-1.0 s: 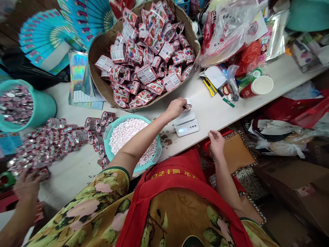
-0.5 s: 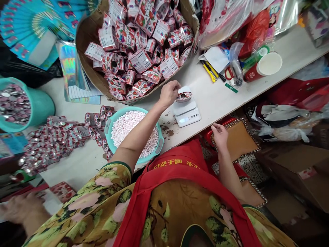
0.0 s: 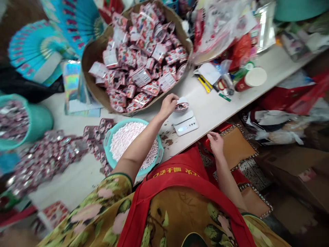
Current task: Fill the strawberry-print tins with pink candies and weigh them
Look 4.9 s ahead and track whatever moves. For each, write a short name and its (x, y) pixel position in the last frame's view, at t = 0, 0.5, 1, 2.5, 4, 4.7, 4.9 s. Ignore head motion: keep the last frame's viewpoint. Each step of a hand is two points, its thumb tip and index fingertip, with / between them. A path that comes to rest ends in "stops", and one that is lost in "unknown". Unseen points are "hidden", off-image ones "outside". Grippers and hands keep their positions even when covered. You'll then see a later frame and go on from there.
strawberry-print tin: (181, 106) (172, 108) (92, 133) (103, 132) stops
strawberry-print tin: hidden hidden hidden (147, 116) (129, 150) (131, 147) (131, 147)
left hand: (172, 102)/(176, 102) (176, 113)/(170, 115) (90, 140)/(92, 142) (132, 133)/(131, 128) (99, 140)/(109, 145) (108, 134)/(113, 137) (107, 133)/(113, 137)
right hand: (206, 132)/(206, 133) (197, 133)/(200, 132) (187, 123)/(190, 121) (146, 120)/(152, 111) (127, 155)/(126, 147) (128, 153)/(130, 146) (127, 153)/(130, 146)

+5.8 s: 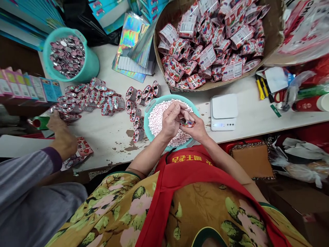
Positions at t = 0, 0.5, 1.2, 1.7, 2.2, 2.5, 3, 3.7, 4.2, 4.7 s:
strawberry-print tin: (187, 123) (189, 120) (225, 105) stops
strawberry-print tin: hidden (233, 70) (233, 70) (225, 74) (224, 102) (198, 117) (206, 109) (179, 118) stops
left hand: (180, 101)/(184, 108) (160, 95)/(165, 100) (185, 115)/(179, 113) (181, 110)/(179, 111) (171, 102)/(174, 106) (172, 101)/(173, 108) (168, 105)/(169, 109) (166, 98)/(169, 110) (169, 97)/(172, 108) (171, 93)/(174, 105)
right hand: (180, 125)/(182, 119) (181, 122)/(181, 113) (221, 105)/(227, 100) (230, 63)/(233, 68) (217, 107)/(225, 96) (192, 123)/(196, 114) (209, 107)/(209, 104) (176, 124)/(176, 113) (176, 122)/(176, 106) (177, 121)/(178, 106)

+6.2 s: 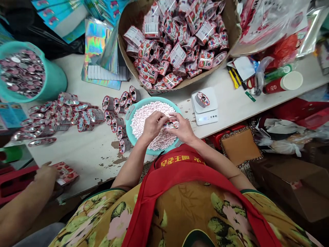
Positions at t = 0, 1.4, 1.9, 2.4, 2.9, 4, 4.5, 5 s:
strawberry-print tin: (203, 99) (205, 101) (205, 102) (205, 100) (131, 92) (108, 132) stops
strawberry-print tin: (172, 124) (224, 127) (227, 126) (228, 118) (207, 96) stops
strawberry-print tin: hidden hidden hidden hidden hidden (202, 76) (185, 116) (184, 112)
left hand: (165, 116)/(164, 120) (205, 102)/(207, 104) (208, 105)/(210, 98) (202, 99)/(203, 100) (135, 98)/(134, 98) (163, 115)/(160, 113) (152, 111)/(152, 113) (145, 107)/(148, 113)
right hand: (166, 129)/(168, 115) (220, 127)/(226, 122) (222, 126)/(228, 121) (223, 118)/(230, 113) (203, 97)/(211, 92) (195, 77)/(200, 66) (178, 124)/(185, 112) (182, 117)/(188, 110)

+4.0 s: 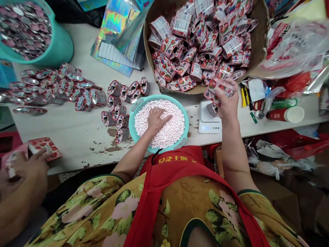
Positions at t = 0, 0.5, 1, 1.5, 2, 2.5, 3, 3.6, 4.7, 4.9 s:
strawberry-print tin: (220, 90) (192, 124) (193, 120) (177, 123) (168, 123) (168, 121) (169, 122) (172, 122) (203, 141) (217, 141)
left hand: (168, 115)/(165, 112) (160, 110)/(159, 111) (154, 104)/(155, 110) (151, 101)/(153, 112) (156, 105)/(156, 114) (161, 100)/(159, 106) (164, 98)/(161, 104) (169, 97)/(165, 106) (198, 112)/(191, 112) (219, 110)/(216, 111)
right hand: (213, 90)/(220, 79) (185, 131)/(193, 120) (191, 125)/(197, 119) (172, 127)/(174, 119) (163, 127)/(163, 121) (163, 125)/(163, 118) (164, 125)/(165, 118) (166, 126)/(166, 117) (197, 143)/(200, 135) (212, 142)/(215, 136)

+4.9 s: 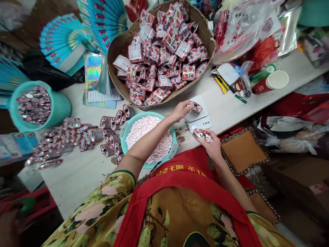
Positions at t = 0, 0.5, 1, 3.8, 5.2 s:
strawberry-print tin: (106, 150) (106, 150) (106, 150) (106, 150) (92, 174)
strawberry-print tin: (203, 135) (212, 134) (217, 138) hidden hidden
strawberry-print tin: hidden hidden hidden (152, 98) (180, 112)
left hand: (194, 106)/(192, 108) (199, 104)/(195, 105) (185, 107)/(183, 108) (105, 149)/(111, 153) (92, 171)/(96, 173)
right hand: (197, 138)/(200, 131) (207, 135)/(210, 129) (211, 138)/(216, 133) (155, 102)/(157, 89) (178, 119)/(183, 111)

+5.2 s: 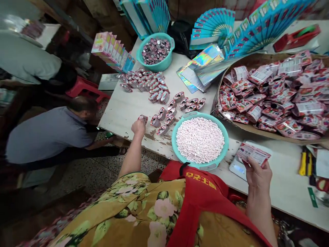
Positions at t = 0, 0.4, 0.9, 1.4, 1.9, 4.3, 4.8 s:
strawberry-print tin: (253, 154) (250, 157) (241, 146) (236, 141) hidden hidden hidden
bunch of strawberry-print tins: (145, 84) (145, 84) (145, 84) (145, 84) (145, 83) (128, 86) (126, 86)
left hand: (146, 120)/(144, 122) (169, 120)/(169, 122) (192, 136)/(195, 134) (156, 112)/(156, 107) (169, 98)/(170, 89) (141, 76)/(141, 72) (191, 98)/(193, 98)
right hand: (247, 156)/(255, 154) (244, 159)/(252, 156) (236, 147)/(243, 143) (233, 139)/(238, 131) (164, 75)/(174, 74) (142, 79)/(149, 75) (189, 101)/(203, 102)

